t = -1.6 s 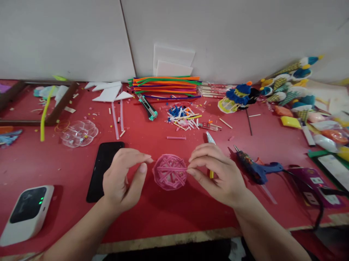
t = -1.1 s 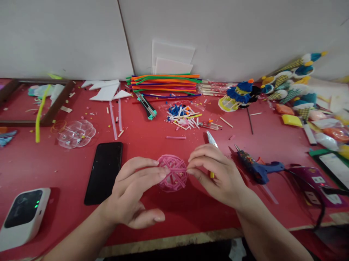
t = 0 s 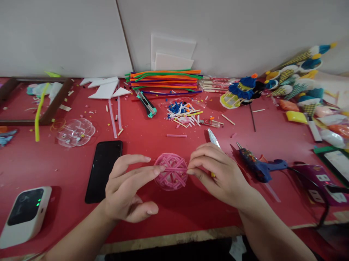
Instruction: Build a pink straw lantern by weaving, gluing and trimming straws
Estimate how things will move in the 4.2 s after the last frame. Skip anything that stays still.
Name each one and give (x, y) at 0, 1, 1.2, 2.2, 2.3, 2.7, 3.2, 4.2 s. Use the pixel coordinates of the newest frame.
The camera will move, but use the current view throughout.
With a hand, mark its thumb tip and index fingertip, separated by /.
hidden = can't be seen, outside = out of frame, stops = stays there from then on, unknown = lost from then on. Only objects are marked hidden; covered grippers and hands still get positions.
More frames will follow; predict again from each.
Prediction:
left hand: (161, 209)/(163, 172) (156, 197)/(158, 179) (147, 162)/(148, 156) (155, 163)/(153, 159) (154, 163)/(152, 158) (154, 164)/(153, 158) (154, 164)/(153, 162) (156, 166)/(152, 162)

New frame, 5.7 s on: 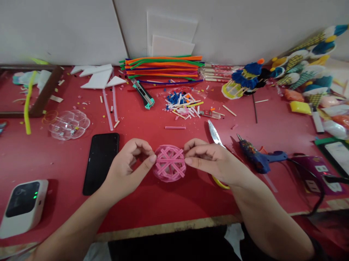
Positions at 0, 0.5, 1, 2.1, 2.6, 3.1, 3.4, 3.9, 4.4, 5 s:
pink straw lantern: (170, 163) (170, 163) (170, 162) (170, 161) (173, 160) (173, 155) (170, 160) (170, 160) stops
blue hot glue gun: (257, 157) (257, 157) (257, 157) (257, 157) (257, 157) (257, 157) (257, 157) (257, 157) (257, 157) (261, 146)
left hand: (155, 157)/(149, 155) (153, 157)/(151, 154) (154, 156)/(150, 154) (146, 159)/(152, 150) (161, 170)/(164, 143) (155, 170)/(163, 149) (158, 175)/(170, 161) (162, 179)/(171, 163) (162, 182)/(146, 144) (155, 192)/(152, 141)
right hand: (183, 162)/(183, 164) (183, 162)/(182, 162) (182, 163)/(182, 161) (186, 157)/(184, 155) (185, 159)/(183, 147) (190, 162)/(179, 139) (182, 168)/(170, 142) (187, 173)/(170, 143) (252, 139)/(260, 123) (265, 154)/(262, 143)

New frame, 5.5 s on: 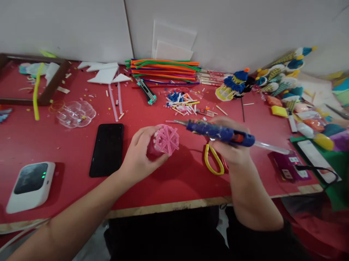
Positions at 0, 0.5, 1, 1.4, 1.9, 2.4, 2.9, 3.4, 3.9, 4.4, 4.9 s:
blue hot glue gun: (219, 133) (205, 154) (204, 154) (204, 153) (204, 152) (210, 149) (210, 149) (211, 149) (210, 147) (223, 143) (219, 142)
left hand: (166, 151)/(161, 132) (163, 151)/(163, 130) (164, 153)/(167, 129) (164, 151)/(166, 130) (164, 151)/(166, 129) (166, 152)/(165, 128) (165, 153)/(164, 128) (166, 152)/(164, 129) (164, 152)/(164, 129) (163, 152)/(159, 126) (161, 152)/(157, 126)
right hand: (210, 141)/(206, 135) (199, 159)/(193, 150) (199, 157)/(195, 151) (199, 157)/(196, 152) (201, 156)/(196, 150) (204, 154)/(201, 148) (204, 153)/(202, 150) (205, 153)/(204, 150) (207, 153)/(205, 150) (213, 149)/(211, 146) (211, 148)/(209, 147)

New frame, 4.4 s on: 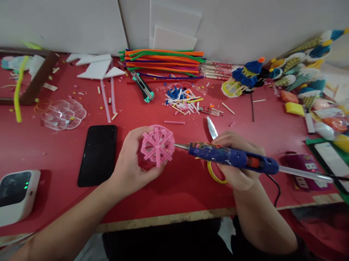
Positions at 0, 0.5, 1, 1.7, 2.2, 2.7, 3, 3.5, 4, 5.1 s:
pink straw lantern: (158, 145) (156, 145) (156, 145) (159, 143) (160, 143) (154, 142) (156, 144) (158, 145) (160, 148) (164, 152)
blue hot glue gun: (232, 157) (226, 154) (226, 154) (238, 142) (250, 155) stops
left hand: (160, 159)/(154, 131) (158, 159)/(151, 131) (158, 159)/(151, 131) (164, 158)/(146, 132) (165, 159)/(145, 136) (161, 156)/(145, 131) (161, 156)/(150, 134) (162, 159)/(153, 135) (164, 160)/(154, 137) (169, 168)/(158, 142)
right hand: (218, 160)/(216, 156) (216, 158)/(213, 156) (216, 159)/(215, 157) (231, 150)/(231, 139) (275, 153)/(262, 136) (174, 149)/(171, 148) (176, 151)/(172, 149) (175, 155)/(174, 153) (177, 157)/(175, 160) (171, 162)/(174, 163)

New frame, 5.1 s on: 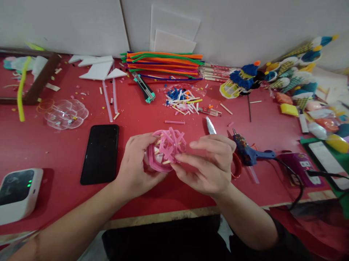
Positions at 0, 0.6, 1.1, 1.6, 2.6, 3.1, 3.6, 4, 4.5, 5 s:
pink straw lantern: (166, 149) (167, 151) (166, 153) (165, 150) (159, 137) (164, 138) (160, 142) (163, 141) (165, 143) (166, 144)
left hand: (171, 165)/(160, 140) (170, 169)/(160, 142) (166, 166)/(162, 144) (170, 170)/(156, 137) (162, 158)/(146, 120) (152, 158)/(153, 131) (150, 152)/(151, 131) (160, 158)/(152, 131) (165, 160)/(155, 135) (167, 159)/(155, 135)
right hand: (173, 159)/(176, 160) (176, 173)/(177, 164) (183, 169)/(178, 150) (188, 165)/(194, 158) (170, 161)/(176, 140) (171, 156)/(177, 143) (175, 159)/(175, 144) (191, 152)/(184, 139) (182, 152)/(182, 143) (180, 152)/(181, 145)

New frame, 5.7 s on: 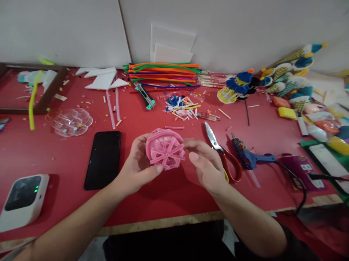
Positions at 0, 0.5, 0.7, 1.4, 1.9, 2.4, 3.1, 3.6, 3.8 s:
pink straw lantern: (165, 149) (168, 152) (167, 154) (164, 149) (163, 146) (167, 142) (165, 159) (164, 169) (164, 169)
left hand: (166, 164)/(156, 139) (169, 168)/(161, 140) (169, 169)/(161, 142) (165, 160)/(154, 139) (162, 158)/(151, 138) (144, 157)/(157, 141) (150, 142)/(150, 148) (155, 152)/(155, 162) (158, 154)/(156, 162)
right hand: (186, 155)/(181, 150) (181, 152)/(182, 157) (179, 155)/(181, 160) (185, 151)/(188, 148) (190, 143)/(188, 152) (184, 141)/(181, 147) (183, 147)/(182, 153) (171, 154)/(175, 162) (170, 155)/(173, 161)

